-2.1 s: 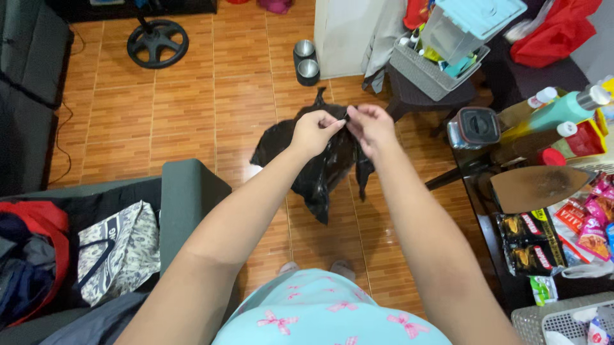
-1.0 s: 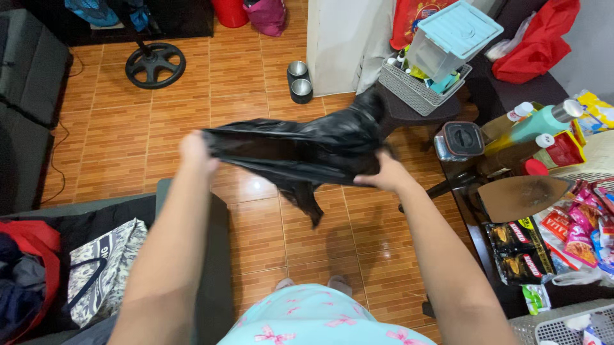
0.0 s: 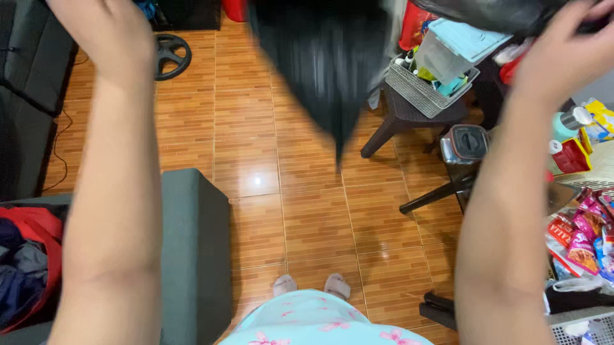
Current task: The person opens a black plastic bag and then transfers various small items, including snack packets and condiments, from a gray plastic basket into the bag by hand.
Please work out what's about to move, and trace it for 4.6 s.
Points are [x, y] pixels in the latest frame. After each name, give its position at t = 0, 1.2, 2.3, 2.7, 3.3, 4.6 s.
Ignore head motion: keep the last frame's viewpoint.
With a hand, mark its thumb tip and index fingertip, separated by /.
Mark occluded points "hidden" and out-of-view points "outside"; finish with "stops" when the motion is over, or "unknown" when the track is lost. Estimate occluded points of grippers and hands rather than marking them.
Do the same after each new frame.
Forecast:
black plastic bag: [324, 53] [396, 248] outside outside [488, 323] outside
crumpled white tissue: hidden outside outside outside outside [501, 326]
right hand: [568, 15]/[576, 21] [460, 337]/[459, 328] outside outside outside [531, 339]/[525, 325]

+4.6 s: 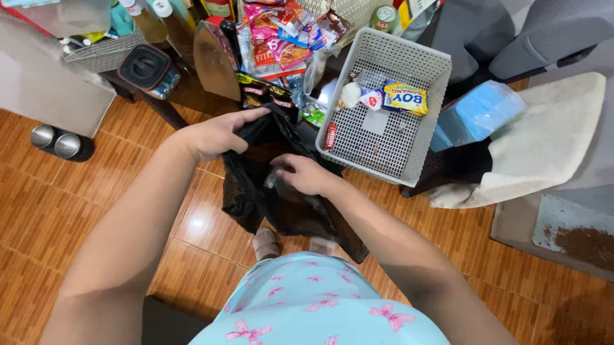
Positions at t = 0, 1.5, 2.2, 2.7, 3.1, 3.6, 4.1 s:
black plastic bag: [278, 187] [271, 166] [262, 199] [246, 195] [258, 195] [280, 179] [274, 181]
yellow Boy Bawang snack packet: [406, 98] [402, 78] hidden hidden hidden hidden hidden
white, red and blue sachet: [372, 100] [372, 100] [372, 100] [372, 100] [365, 101] [380, 101] [367, 120]
left hand: [241, 152]/[272, 114] [264, 137]/[279, 103] [243, 178]/[275, 134] [240, 173]/[256, 133] [266, 179]/[277, 142] [268, 157]/[280, 120] [269, 159]/[278, 124]
right hand: [278, 171]/[272, 164] [409, 88]/[412, 86] [274, 180]/[271, 169] [356, 118]/[361, 110] [366, 110]/[374, 104] [385, 103]/[385, 103] [374, 121]/[377, 122]

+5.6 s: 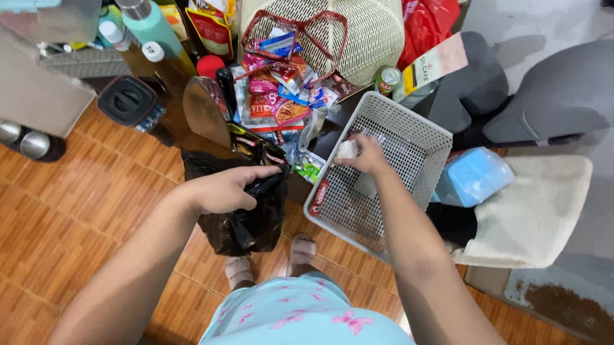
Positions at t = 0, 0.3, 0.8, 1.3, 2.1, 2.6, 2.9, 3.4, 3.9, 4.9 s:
black plastic bag: [245, 216] [274, 206] [276, 215] [268, 216] [210, 264] [165, 282] [179, 272] [245, 236] [254, 233] [253, 227]
white garlic bulb: [346, 150] [343, 167] [339, 175] [377, 157] [229, 238] hidden hidden hidden hidden hidden
red Nescafe stick sachet: [319, 197] [319, 197] [319, 197] [319, 197] [319, 197] [319, 197] [319, 197] [319, 197] [315, 212] [315, 226]
left hand: [250, 207]/[283, 173] [263, 195]/[289, 159] [274, 195]/[297, 159] [273, 194]/[294, 154] [191, 256]/[233, 203] [139, 268]/[194, 215] [173, 255]/[220, 205] [222, 234]/[249, 184] [230, 228]/[258, 179] [234, 221]/[262, 170]
right hand: [341, 166]/[353, 139] [337, 180]/[347, 156] [342, 185]/[342, 163] [372, 160]/[372, 151] [230, 244]/[227, 223] [221, 267]/[212, 256] [309, 214]/[313, 201] [309, 213]/[318, 193] [318, 209]/[324, 188] [324, 209]/[328, 200]

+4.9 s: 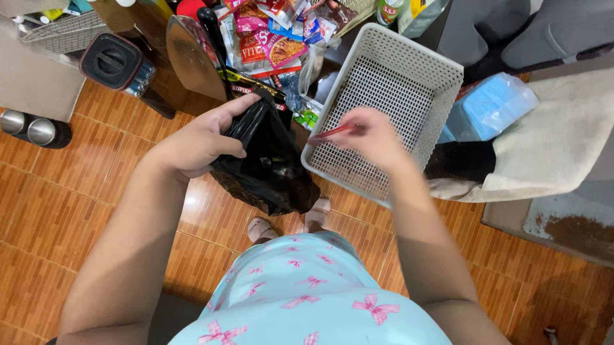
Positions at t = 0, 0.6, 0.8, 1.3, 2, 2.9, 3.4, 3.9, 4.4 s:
black plastic bag: [263, 161] [253, 167] [248, 161] [262, 155] [274, 160] [280, 148] [276, 153] stops
left hand: [242, 155]/[263, 100] [238, 157]/[266, 102] [218, 151]/[249, 93] [245, 147]/[271, 95] [253, 143]/[280, 93] [256, 140]/[283, 88] [255, 145]/[281, 93] stops
right hand: [333, 140]/[337, 130] [270, 180]/[263, 153] [283, 193]/[280, 175] [420, 153]/[435, 150] [420, 170]/[423, 168] [429, 157]/[430, 152] [381, 151]/[371, 139] [377, 172]/[365, 163] [368, 152]/[364, 149]

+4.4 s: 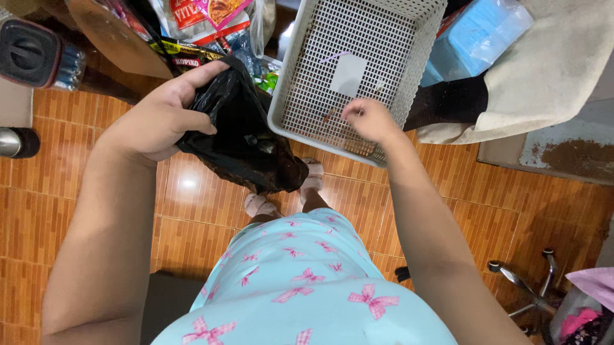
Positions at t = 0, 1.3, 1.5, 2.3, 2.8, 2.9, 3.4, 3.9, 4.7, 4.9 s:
black plastic bag: [242, 134] [240, 135] [238, 135] [241, 138] [224, 137] [221, 137] [202, 147] [197, 146] [200, 144] [198, 152]
left hand: [214, 129]/[232, 66] [212, 134]/[229, 71] [212, 132]/[230, 69] [218, 135]/[237, 75] [207, 136]/[225, 74] [200, 138]/[218, 76] [172, 148]/[186, 84] [168, 152]/[179, 90] [175, 153]/[189, 88] [166, 158]/[180, 90]
right hand: [347, 118]/[342, 116] [334, 116]/[330, 107] [349, 116]/[342, 111] [328, 125]/[329, 118] [252, 150]/[249, 139] [235, 160]/[229, 146] [342, 85]/[342, 77] [332, 79]/[335, 74] [226, 166]/[216, 157] [268, 152]/[251, 142]

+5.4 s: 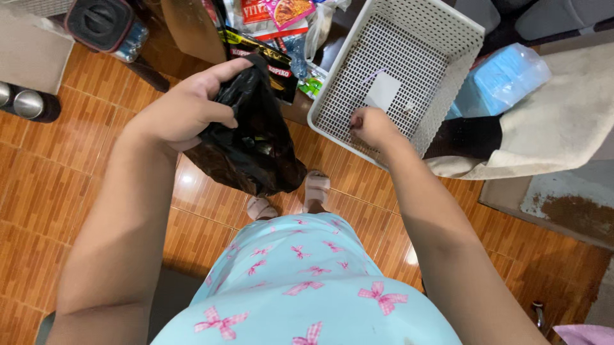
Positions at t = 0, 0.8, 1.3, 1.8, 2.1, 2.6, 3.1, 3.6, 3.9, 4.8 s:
black plastic bag: [249, 136] [241, 150] [236, 153] [252, 135] [275, 110] [278, 98] [263, 112] [259, 104] [251, 98] [249, 90]
left hand: [233, 124]/[256, 67] [226, 134]/[249, 76] [212, 126]/[246, 74] [249, 96]/[273, 51] [262, 81]/[277, 40] [264, 76]/[276, 36] [257, 82]/[270, 39] [233, 86]/[250, 39] [228, 89]/[242, 44] [229, 81]/[244, 36]
right hand: [355, 134]/[355, 125] [264, 147]/[260, 139] [297, 129]/[283, 120] [369, 103]/[368, 91] [369, 74]/[364, 61] [372, 75]/[368, 70] [276, 123]/[274, 118] [284, 101]/[273, 89] [354, 59]/[352, 45] [377, 54]/[370, 46]

